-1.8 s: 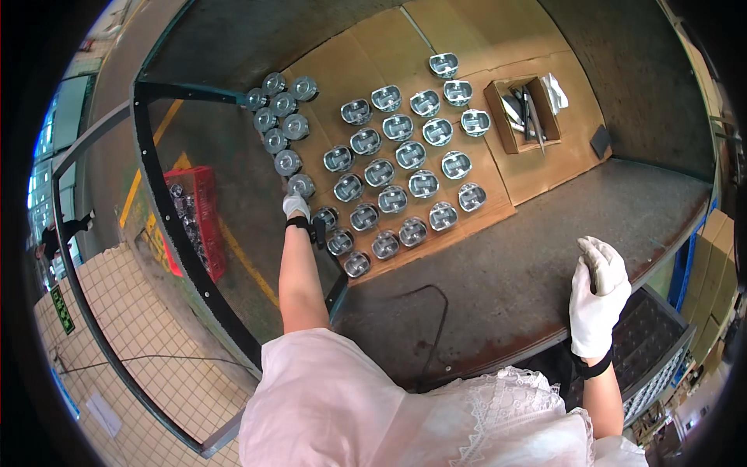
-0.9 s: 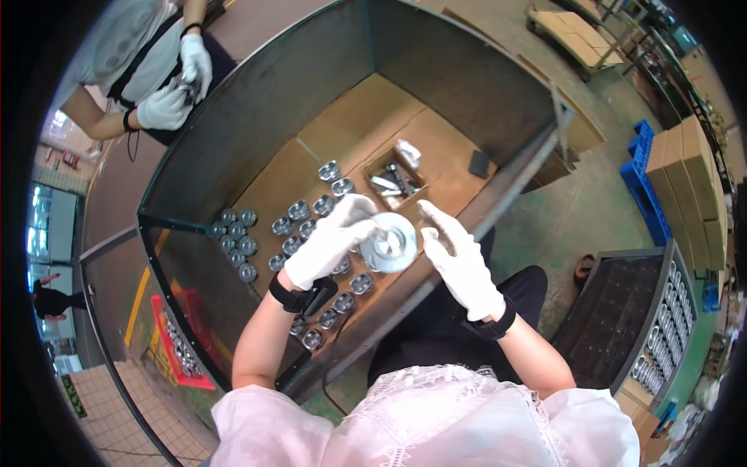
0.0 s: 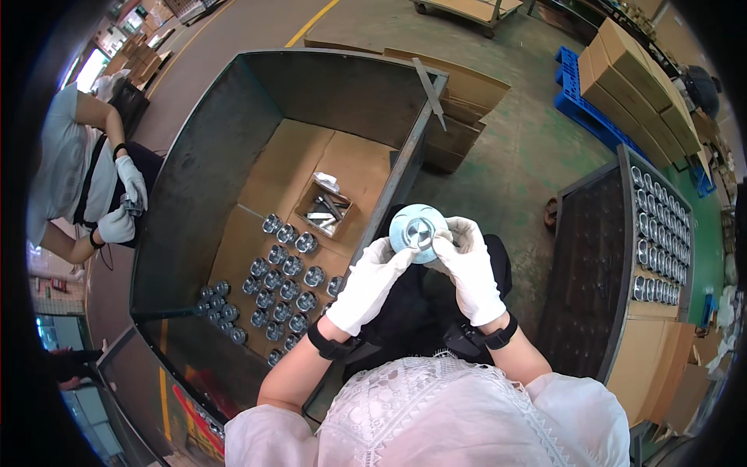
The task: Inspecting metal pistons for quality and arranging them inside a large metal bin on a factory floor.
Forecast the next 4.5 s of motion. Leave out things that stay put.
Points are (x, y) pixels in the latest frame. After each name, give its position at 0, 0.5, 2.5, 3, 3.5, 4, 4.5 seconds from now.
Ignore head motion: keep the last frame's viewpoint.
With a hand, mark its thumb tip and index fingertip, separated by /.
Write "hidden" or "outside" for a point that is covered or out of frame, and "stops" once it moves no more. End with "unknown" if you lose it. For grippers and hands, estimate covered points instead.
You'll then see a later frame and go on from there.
silver metal piston: (419, 233) (433, 240) (425, 236) (427, 240) (430, 236) (416, 240) (378, 259)
left hand: (412, 251)/(409, 240) (437, 260)/(419, 225) (424, 257)/(409, 225) (405, 249)/(403, 225) (397, 251)/(393, 226) (410, 249)/(391, 226) (370, 274)/(343, 247)
right hand: (433, 238)/(440, 222) (450, 247)/(420, 240) (456, 226)/(420, 223) (405, 265)/(443, 229) (407, 251)/(452, 227) (443, 236)/(420, 225) (387, 229)/(365, 228)

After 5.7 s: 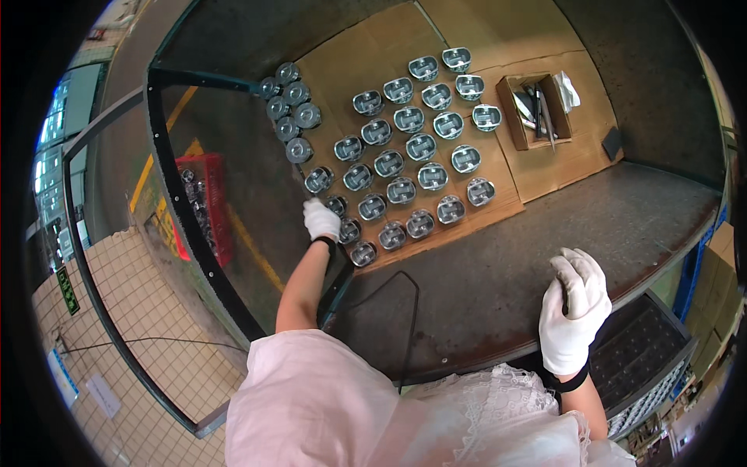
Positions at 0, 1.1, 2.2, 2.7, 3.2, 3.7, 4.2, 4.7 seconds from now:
silver metal piston: (349, 231) (484, 227) (579, 275) (583, 264) (593, 270) (590, 271) (541, 263) (343, 227)
left hand: (325, 210)/(319, 203) (484, 265)/(484, 228) (559, 308)/(578, 255) (560, 303)/(572, 257) (546, 276)/(585, 249) (549, 276)/(584, 254) (529, 294)/(538, 227) (353, 224)/(343, 218)
right hand: (565, 277)/(561, 263) (564, 273)/(582, 246) (618, 264)/(569, 242) (607, 271)/(588, 227) (564, 281)/(650, 252) (556, 281)/(644, 248) (577, 233)/(521, 234) (563, 265)/(571, 249)

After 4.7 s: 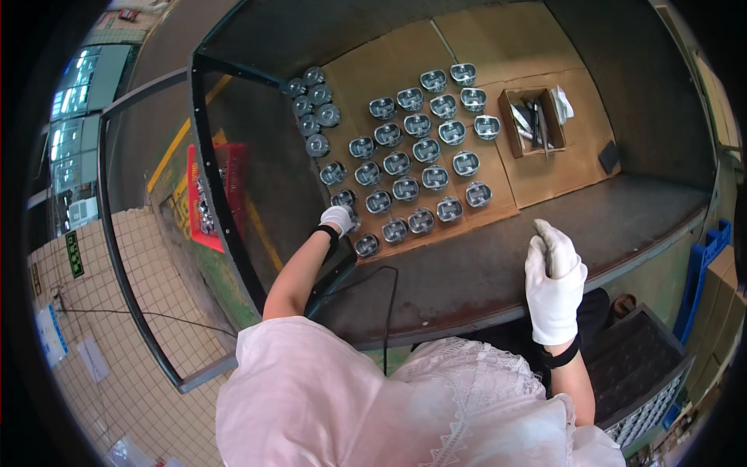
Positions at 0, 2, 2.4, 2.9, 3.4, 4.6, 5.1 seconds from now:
silver metal piston: (349, 222) hidden hidden (415, 279) stops
silver metal piston: (316, 146) (528, 165) (636, 466) hidden (680, 397) (686, 411) (684, 405)
left hand: (359, 219)/(350, 213) (479, 151)/(476, 145) (595, 335)/(613, 298) (634, 289)/(625, 289) (594, 313)/(623, 305) (621, 340)/(647, 324) (619, 338)/(647, 321)
right hand: (535, 243)/(541, 225) (542, 249)/(557, 214) (603, 331)/(611, 290) (653, 336)/(655, 314) (638, 335)/(640, 319) (653, 353)/(650, 327) (646, 351)/(647, 326)

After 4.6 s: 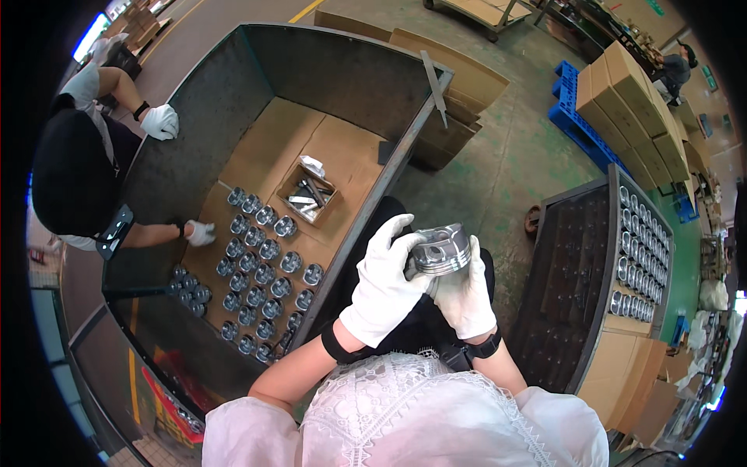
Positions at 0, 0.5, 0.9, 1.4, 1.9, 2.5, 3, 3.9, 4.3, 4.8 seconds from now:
silver metal piston: (441, 250) (433, 250) (421, 247) (417, 247) (423, 245) (424, 246) (428, 243) (418, 248) (425, 242) (440, 260)
left hand: (424, 270)/(420, 237) (424, 270)/(417, 236) (422, 264)/(407, 235) (422, 266)/(402, 235) (421, 265)/(412, 235) (400, 258)/(401, 231) (397, 250)/(398, 230) (375, 223)/(381, 216) (390, 241)/(394, 233) (444, 277)/(424, 240)
right hand: (478, 240)/(440, 233) (464, 249)/(452, 232) (423, 259)/(446, 232) (452, 241)/(415, 240) (449, 238)/(424, 233) (403, 266)/(445, 233) (404, 258)/(450, 236) (393, 268)/(439, 240) (406, 253)/(444, 234) (458, 245)/(430, 230)

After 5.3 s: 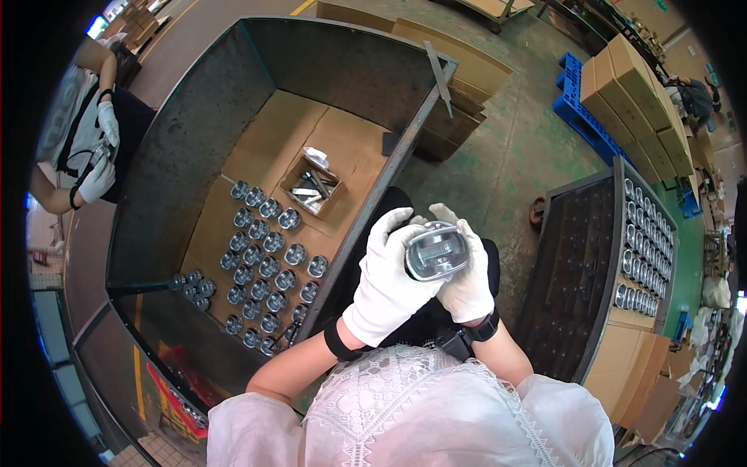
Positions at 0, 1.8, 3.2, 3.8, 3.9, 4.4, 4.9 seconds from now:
silver metal piston: (437, 252) (224, 311) stops
silver metal piston: (205, 287) (205, 287) (232, 260) (324, 257) (352, 250) (431, 232) (437, 233)
left hand: (439, 271)/(422, 229) (231, 313)/(221, 310) (228, 266)/(215, 263) (318, 241)/(319, 200) (337, 221)/(343, 194) (438, 278)/(425, 242) (428, 253)/(424, 246)
right hand: (466, 221)/(433, 209) (326, 258)/(311, 256) (326, 268)/(312, 262) (341, 258)/(336, 215) (368, 248)/(368, 213) (449, 248)/(455, 225) (452, 246)/(461, 230)

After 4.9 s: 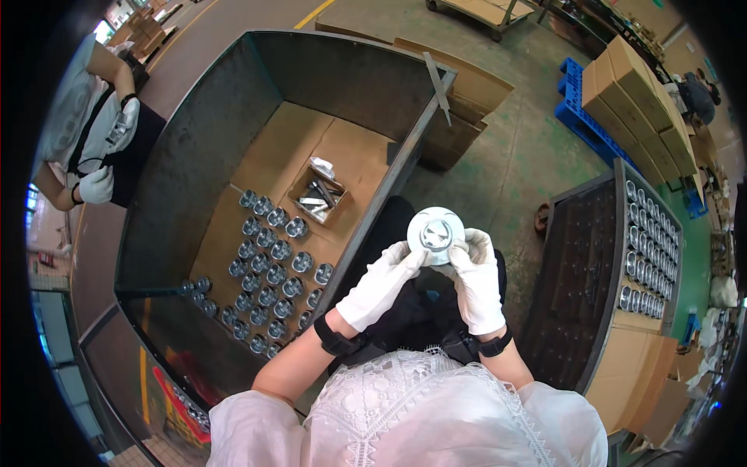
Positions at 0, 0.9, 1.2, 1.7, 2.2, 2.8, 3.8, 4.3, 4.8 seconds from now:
silver metal piston: (435, 236) (441, 241) (445, 235) (431, 238) (431, 232) (435, 231) (436, 240) (407, 249) (353, 254)
left hand: (426, 255)/(424, 249) (443, 262)/(430, 225) (427, 254)/(420, 221) (433, 257)/(418, 221) (429, 253)/(410, 218) (417, 250)/(406, 218) (438, 259)/(413, 220) (409, 264)/(381, 230) (341, 267)/(317, 240)
right hand: (449, 248)/(459, 233) (457, 239)/(427, 235) (480, 226)/(442, 220) (433, 249)/(456, 223) (466, 227)/(428, 219) (422, 252)/(452, 213) (432, 242)/(416, 227) (433, 213)/(401, 207) (354, 227)/(332, 218)

